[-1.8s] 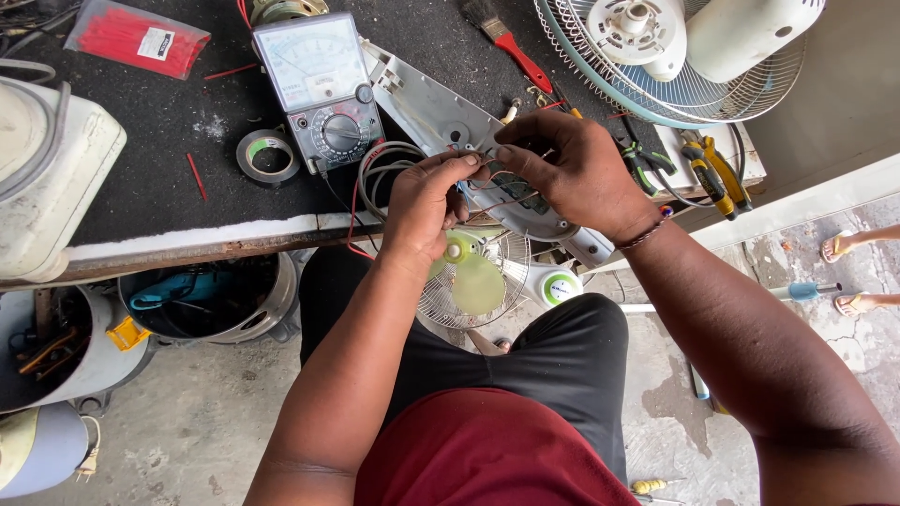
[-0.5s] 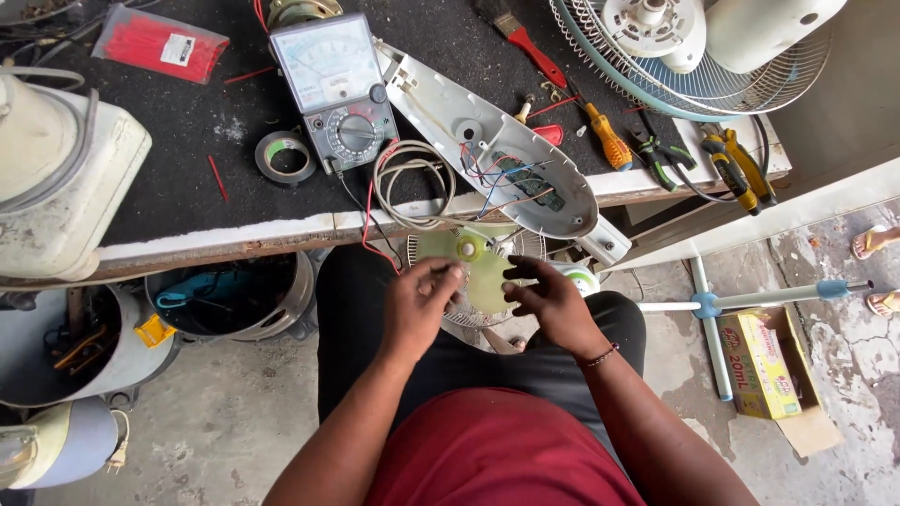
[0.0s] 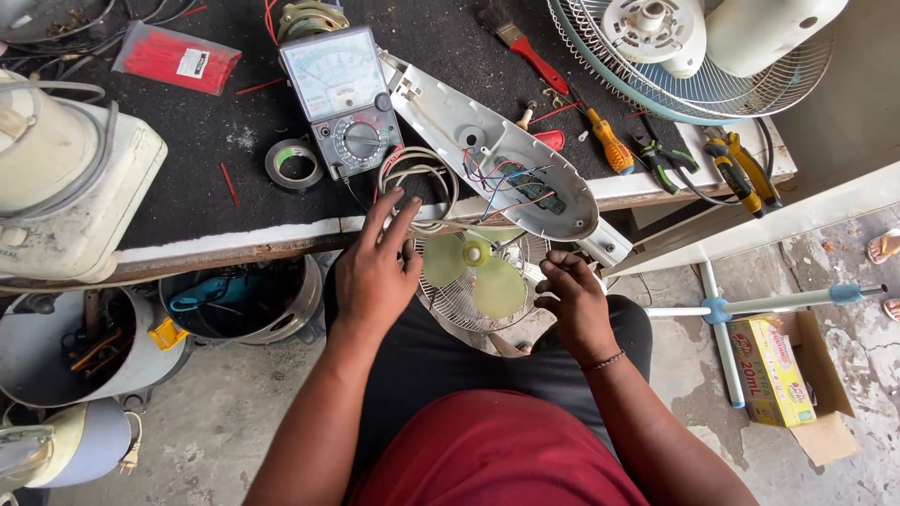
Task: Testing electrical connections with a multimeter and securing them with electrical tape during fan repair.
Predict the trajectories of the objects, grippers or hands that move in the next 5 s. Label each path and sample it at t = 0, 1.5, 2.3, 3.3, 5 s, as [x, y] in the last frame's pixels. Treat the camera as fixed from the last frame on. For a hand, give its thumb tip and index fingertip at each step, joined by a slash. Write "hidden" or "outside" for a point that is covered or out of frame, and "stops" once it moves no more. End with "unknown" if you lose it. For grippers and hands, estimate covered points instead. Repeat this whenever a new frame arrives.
analog multimeter: [345, 100] [330, 106] [319, 132] [356, 162] [356, 156]
coiled gray power cord: [418, 186] [479, 158] [481, 157] [483, 157] [805, 96]
white fan housing with wiring: [495, 159] [495, 159] [495, 159] [495, 159] [512, 128]
left hand: [407, 244]/[419, 203] [327, 130]/[299, 122] [317, 159]/[241, 123] [352, 177]/[265, 128] [458, 154]/[495, 70]
right hand: [545, 266]/[550, 260] [487, 198]/[500, 190] [491, 197]/[502, 185] [496, 199]/[506, 184] outside

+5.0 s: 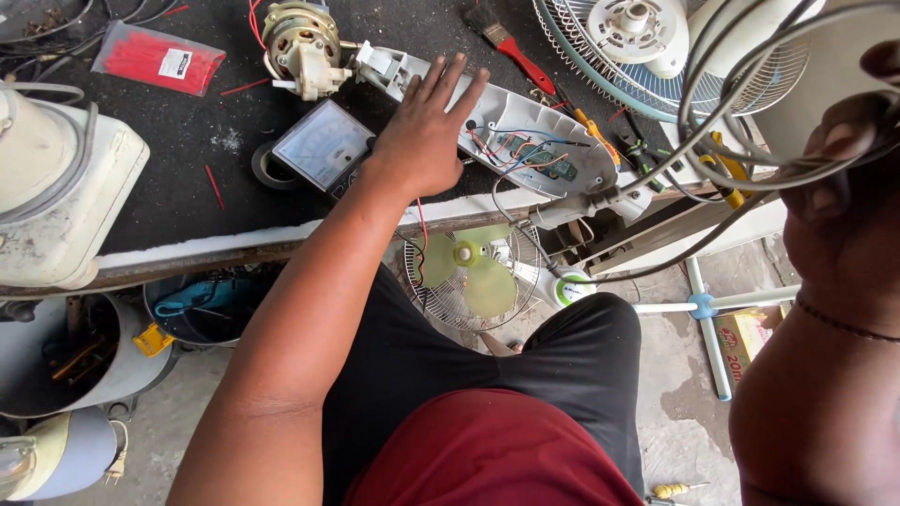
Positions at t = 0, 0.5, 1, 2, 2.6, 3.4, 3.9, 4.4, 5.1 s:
coiled gray power cord: [780, 98] [771, 93] [767, 91] [642, 41] [542, 77] stops
left hand: [446, 155]/[482, 71] [499, 228]/[534, 97] [526, 154]/[541, 126] [537, 96]/[517, 124] [535, 109]/[519, 140] [548, 126]/[541, 123] [545, 155]/[535, 160] [548, 162]/[538, 165] [549, 161]/[538, 168]

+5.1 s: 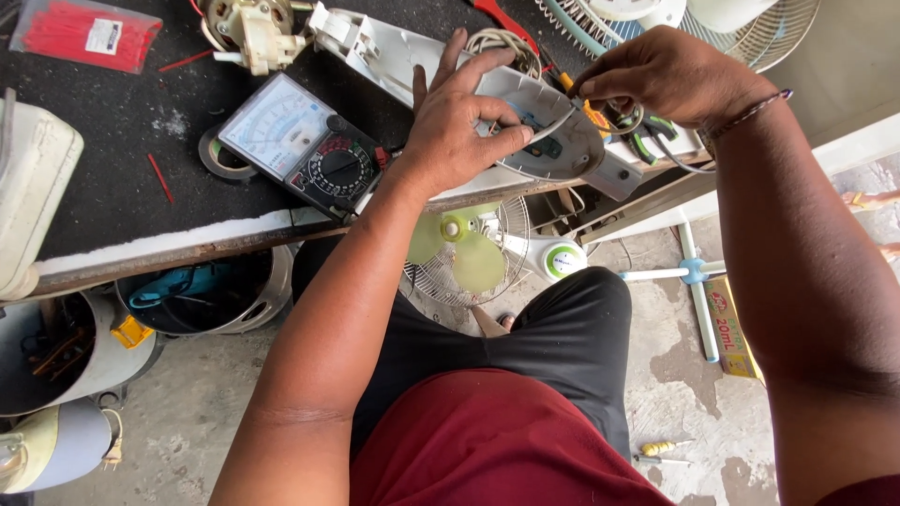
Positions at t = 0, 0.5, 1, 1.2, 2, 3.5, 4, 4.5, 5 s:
white fan housing with wiring: [478, 107] [478, 102] [477, 103] [475, 105] [454, 139] [461, 137] stops
left hand: [530, 136]/[517, 144] [528, 136]/[515, 144] [516, 135]/[502, 138] [511, 133]/[505, 123] [465, 156]/[443, 150] [473, 174]/[464, 153] [465, 167]/[465, 147] [509, 165]/[522, 151] [468, 151]/[480, 125]
right hand: [583, 90]/[577, 97] [576, 93]/[573, 96] [568, 97]/[552, 107] [566, 99]/[546, 104] [558, 150]/[533, 146] [557, 150]/[534, 151] stops

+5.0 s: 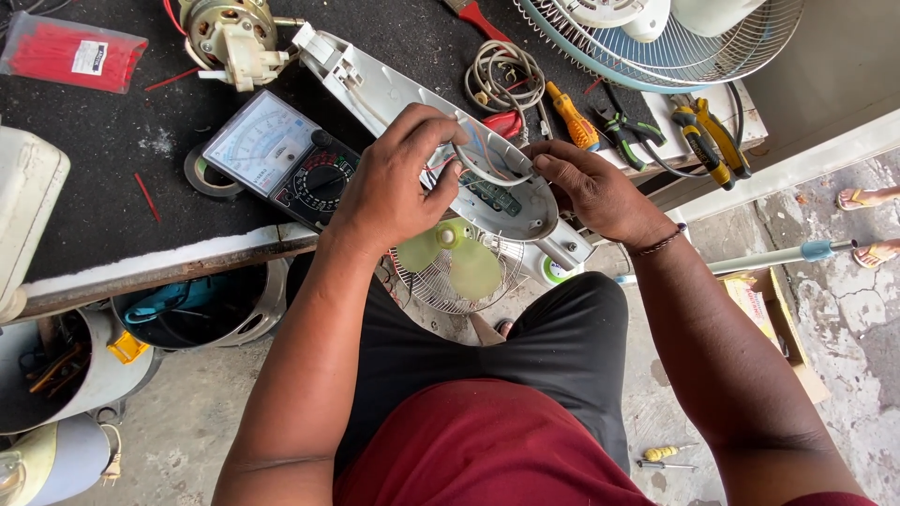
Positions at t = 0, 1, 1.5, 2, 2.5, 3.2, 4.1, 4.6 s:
round white motor end cap: [607, 8] [607, 8] [607, 8] [607, 8] [607, 8] [607, 8] outside outside
left hand: [454, 164]/[464, 139] [457, 147]/[459, 136] [457, 153]/[449, 142] [425, 190]/[409, 182] [482, 213]/[465, 198] [508, 274]/[529, 178] [484, 247]/[527, 184] [484, 242]/[526, 182]
right hand: [547, 163]/[526, 162] [541, 158]/[520, 164] [541, 159]/[524, 162] [537, 156]/[519, 152] [533, 174]/[515, 168] [533, 176]/[519, 171] outside outside

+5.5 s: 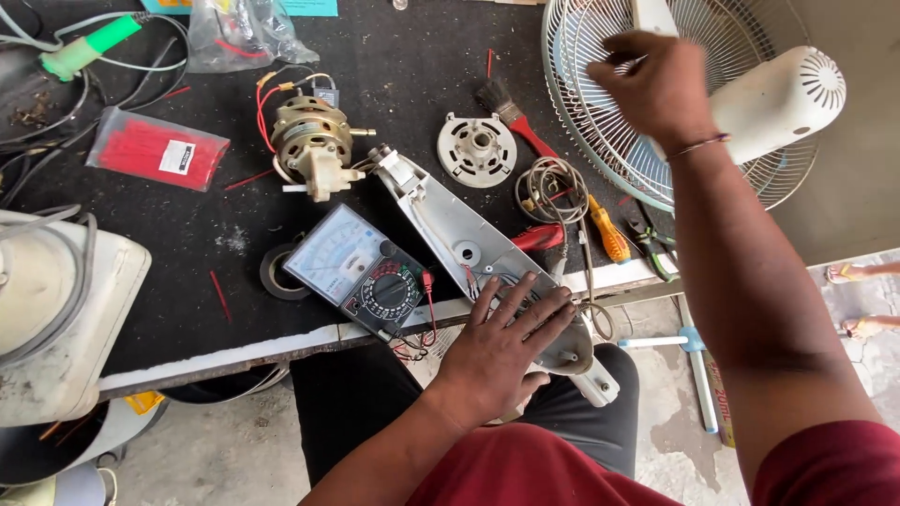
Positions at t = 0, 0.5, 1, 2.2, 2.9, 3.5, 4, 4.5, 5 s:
white fan housing with wiring: [487, 267] [491, 268] [497, 273] [492, 275] [472, 282] stops
long white housing cover: [654, 28] [665, 71] [668, 75] [596, 229] [501, 278] [486, 276] stops
left hand: [547, 379]/[573, 307] [563, 400]/[574, 305] [577, 383]/[567, 316] [491, 337]/[477, 309] [499, 336]/[481, 303] [501, 339]/[480, 300] stops
right hand: [593, 64]/[595, 49] [628, 118]/[679, 91] [638, 117]/[692, 82] [606, 344]/[666, 280] [532, 365]/[555, 300] [519, 362]/[540, 297] [517, 362]/[539, 300] [512, 358]/[533, 298] [514, 354]/[535, 295]

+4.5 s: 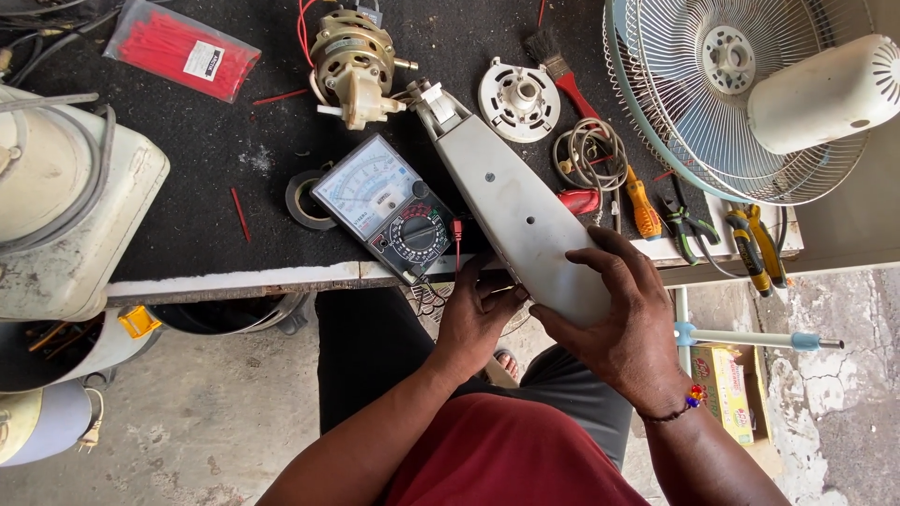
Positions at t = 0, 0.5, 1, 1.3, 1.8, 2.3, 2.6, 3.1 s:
white fan housing with wiring: [501, 233] [503, 233] [515, 222] [525, 216] [532, 212] [544, 215] [556, 213] [573, 212]
long white housing cover: [529, 219] [531, 218] [546, 203] [555, 192] [561, 185] [574, 181] [576, 168] [590, 163]
left hand: [526, 293]/[505, 254] [522, 291]/[511, 254] [548, 265]/[543, 239] [542, 235]/[541, 222] [542, 225]/[562, 200] [548, 215]/[565, 183] [547, 203]/[570, 171] [551, 189]/[577, 169]
right hand: [539, 314]/[572, 253] [541, 310]/[575, 251] [567, 294]/[597, 224] [583, 283]/[604, 204] [597, 295]/[610, 195] [636, 297]/[629, 199] [656, 282]/[664, 186] [710, 273]/[679, 176]

